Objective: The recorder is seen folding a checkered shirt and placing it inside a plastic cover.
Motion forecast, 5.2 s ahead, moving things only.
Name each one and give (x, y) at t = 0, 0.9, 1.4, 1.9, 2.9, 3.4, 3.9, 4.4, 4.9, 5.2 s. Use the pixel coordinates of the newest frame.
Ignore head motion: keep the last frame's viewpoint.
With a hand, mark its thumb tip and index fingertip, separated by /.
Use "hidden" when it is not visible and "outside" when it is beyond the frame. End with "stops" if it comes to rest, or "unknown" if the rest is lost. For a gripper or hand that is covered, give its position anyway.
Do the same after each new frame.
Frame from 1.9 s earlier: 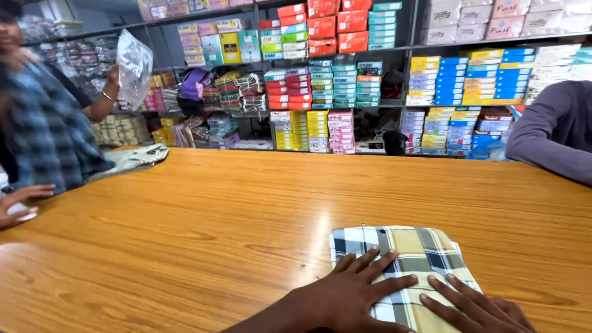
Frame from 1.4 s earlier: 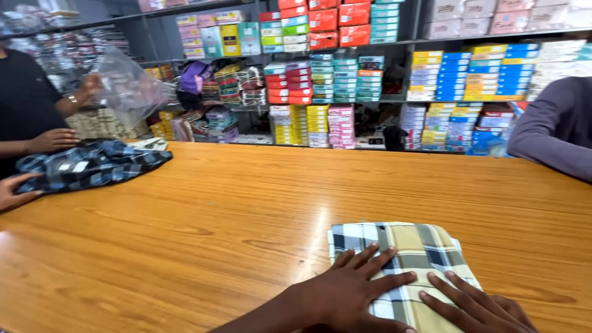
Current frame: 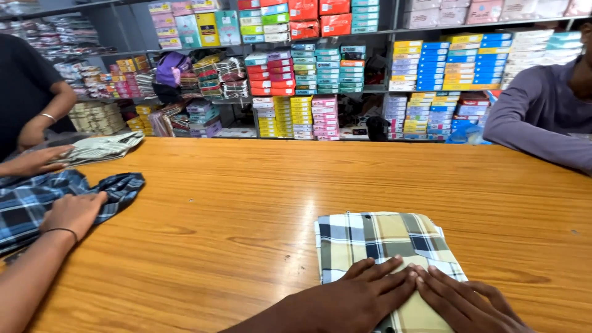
yellow checkered shirt: (388, 270) (408, 279) (409, 278) (413, 281) (418, 303) (425, 301) (425, 301) (425, 301) (425, 301) (442, 300)
green striped shirt: (100, 149) (100, 149) (100, 149) (100, 149) (119, 316) hidden hidden hidden hidden hidden
pale pink striped shirt: hidden hidden outside outside outside outside (127, 310) (146, 321) hidden hidden
left hand: (391, 324)/(414, 274) (377, 299)/(387, 282) (387, 318)/(396, 277) (374, 310)/(383, 273) (222, 240)/(208, 231) (168, 313)/(180, 293) (155, 313)/(139, 302) (176, 312)/(182, 267) outside/(178, 325) (391, 311)/(365, 270)
right hand: (440, 318)/(424, 277) (452, 328)/(434, 294) (446, 322)/(438, 277) (442, 311)/(434, 267) (447, 319)/(440, 294) (452, 327)/(442, 300) (445, 321)/(440, 299) (447, 323)/(443, 301) (444, 324)/(440, 302) (450, 330)/(439, 304)

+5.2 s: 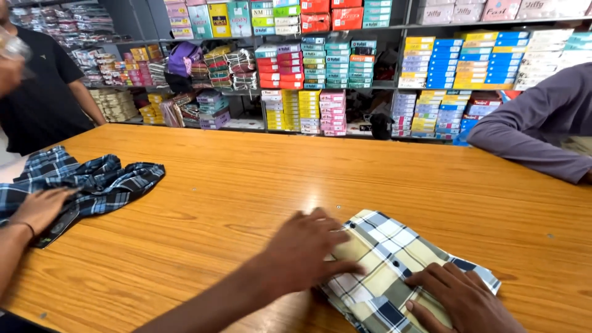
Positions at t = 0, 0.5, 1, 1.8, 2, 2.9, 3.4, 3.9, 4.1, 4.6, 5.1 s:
yellow checkered shirt: (407, 275) (407, 266) (393, 265) (382, 274) (382, 274) (380, 271) (379, 274) (377, 279) (377, 274) (372, 271) (375, 275)
left hand: (356, 277)/(341, 244) (380, 267)/(384, 245) (367, 268)/(370, 230) (361, 255)/(356, 218) (361, 259)/(356, 222) (359, 259)/(355, 228) (360, 258)/(356, 228) (362, 260)/(358, 231) (360, 258)/(356, 227) stops
right hand: (414, 302)/(410, 281) (416, 301)/(419, 283) (447, 293)/(446, 273) (440, 299)/(447, 297) (436, 297)/(434, 275) (468, 277)/(462, 267) (446, 287)/(438, 277) (438, 300)/(434, 279) (435, 290)/(430, 275) (434, 290)/(426, 280) (440, 301)/(432, 279)

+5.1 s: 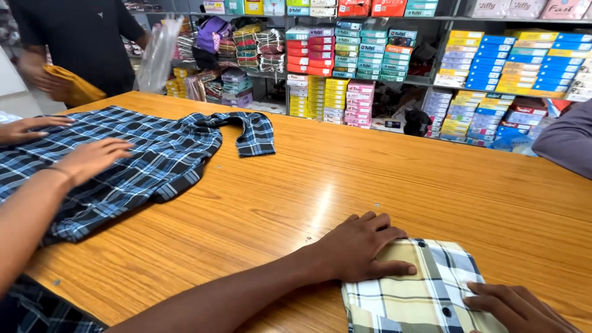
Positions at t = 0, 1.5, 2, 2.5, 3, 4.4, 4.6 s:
yellow checkered shirt: (416, 294) (419, 292) (424, 300) (456, 286) (463, 272) (494, 312) (450, 314)
left hand: (411, 272)/(402, 239) (411, 273)/(402, 240) (415, 268)/(371, 244) (419, 226)/(400, 220) (399, 215)/(377, 211) (408, 259)/(398, 249) (402, 243)/(393, 240)
right hand: (481, 329)/(472, 302) (482, 332)/(472, 299) (489, 317)/(512, 288) outside/(518, 298) (544, 279)/(539, 276) (525, 292)/(545, 276) (517, 305)/(535, 290)

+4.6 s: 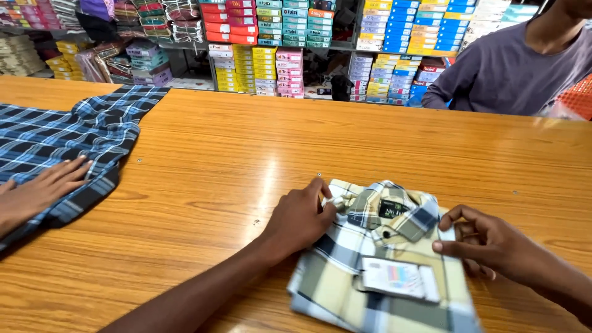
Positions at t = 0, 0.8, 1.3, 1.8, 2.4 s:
left hand: (337, 204)/(329, 203) (345, 194)/(327, 203) (335, 182)/(328, 193) (323, 189)/(316, 196) (330, 197)/(320, 206)
right hand: (434, 238)/(446, 222) (446, 214)/(450, 206) (431, 225)/(439, 212) (422, 224)/(427, 208) (420, 225)/(424, 209)

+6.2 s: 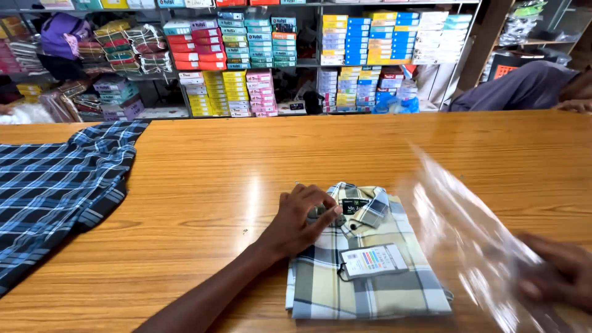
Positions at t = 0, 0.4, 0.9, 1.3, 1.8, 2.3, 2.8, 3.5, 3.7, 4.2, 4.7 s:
clear plastic cover: hidden (412, 255) (386, 244) (401, 242) (412, 242) (426, 239) (415, 217) (376, 182) (373, 180) (377, 176) (346, 106)
left hand: (336, 209)/(332, 212) (309, 186)/(333, 194) (291, 192)/(309, 208) (306, 201)/(309, 205) (302, 195)/(307, 198) (298, 190)/(303, 191) (292, 185)/(296, 184) (284, 178)/(286, 178) (277, 176)/(280, 175) (271, 197)/(289, 163) (261, 155)/(271, 160)

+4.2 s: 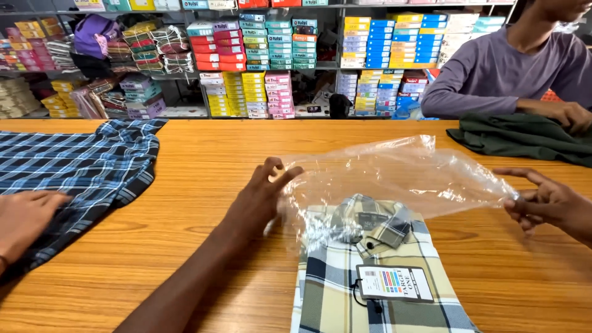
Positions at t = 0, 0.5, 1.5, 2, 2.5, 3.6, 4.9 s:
yellow checkered shirt: (377, 273) (377, 273) (412, 271) (423, 279) (445, 302) (429, 316) (401, 300)
clear plastic cover: (388, 183) (358, 109) (279, 127) (302, 169) (300, 166) (319, 179) (325, 177)
left hand: (277, 200)/(297, 166) (268, 157)/(279, 162) (242, 165)/(220, 160) (272, 193)/(229, 140) (288, 202)/(272, 201) (332, 239)/(330, 231) (353, 215)/(346, 213)
right hand: (504, 208)/(497, 179) (460, 262)/(458, 190) (450, 323)/(416, 265) (425, 281)/(402, 236) (444, 273)/(438, 239) outside/(435, 321) (434, 280)/(434, 267)

